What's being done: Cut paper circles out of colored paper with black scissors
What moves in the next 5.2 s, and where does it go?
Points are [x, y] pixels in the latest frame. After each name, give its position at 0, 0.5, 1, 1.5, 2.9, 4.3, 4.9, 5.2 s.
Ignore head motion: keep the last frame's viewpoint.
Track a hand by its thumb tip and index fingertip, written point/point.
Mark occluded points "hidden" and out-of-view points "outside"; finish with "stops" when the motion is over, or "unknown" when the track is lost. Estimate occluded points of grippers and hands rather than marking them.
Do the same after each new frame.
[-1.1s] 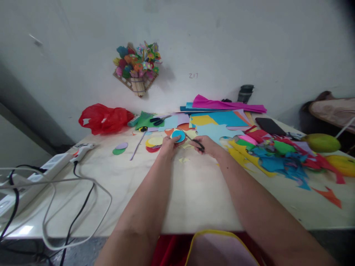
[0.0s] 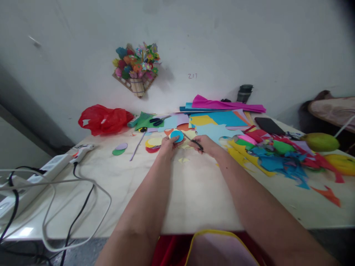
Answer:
black-handled scissors: [193, 141] [197, 137] [197, 132] [196, 132] [192, 140] stops
blue paper circle stacked on pale yellow paper: [177, 137] [179, 137] [187, 143] [186, 140] [178, 137] stops
left hand: [180, 136]/[179, 135] [184, 137]/[182, 136] [191, 144]/[190, 142] [189, 140]/[187, 140] [182, 135]/[180, 134] stops
right hand: [186, 145]/[193, 146] [189, 139]/[194, 139] [189, 139]/[193, 133] [189, 139]/[192, 131] [188, 142]/[192, 146] stops

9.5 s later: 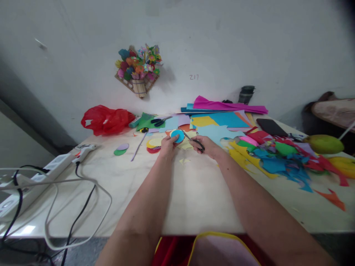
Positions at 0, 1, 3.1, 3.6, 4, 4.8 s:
black-handled scissors: [193, 141] [192, 141] [192, 141] [192, 140] [193, 139] [199, 132]
blue paper circle stacked on pale yellow paper: [177, 137] [176, 137] [176, 136] [175, 136] [176, 137] [188, 143]
left hand: [180, 135]/[177, 134] [178, 134]/[176, 134] [179, 134]/[177, 134] [179, 134]/[177, 134] [180, 133]/[178, 134] [191, 143]/[188, 143]
right hand: [190, 142]/[191, 143] [189, 141]/[190, 142] [188, 140]/[190, 142] [187, 144]/[189, 143] [187, 143]/[191, 142] [191, 139]/[194, 134]

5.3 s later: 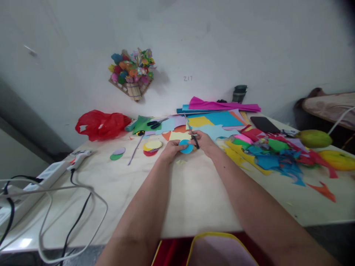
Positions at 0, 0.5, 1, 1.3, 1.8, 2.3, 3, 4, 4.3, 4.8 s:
black-handled scissors: [193, 134] [193, 133] [191, 138] [188, 141] stops
blue paper circle stacked on pale yellow paper: [186, 146] [183, 143] [175, 138] stops
left hand: [188, 146]/[187, 146] [185, 142]/[183, 142] [178, 137]/[176, 137] [175, 135]/[173, 135] stops
right hand: [186, 141]/[189, 134] [186, 140]/[190, 134] [183, 140]/[188, 141] [182, 142]/[188, 145] [179, 143]/[185, 147] stops

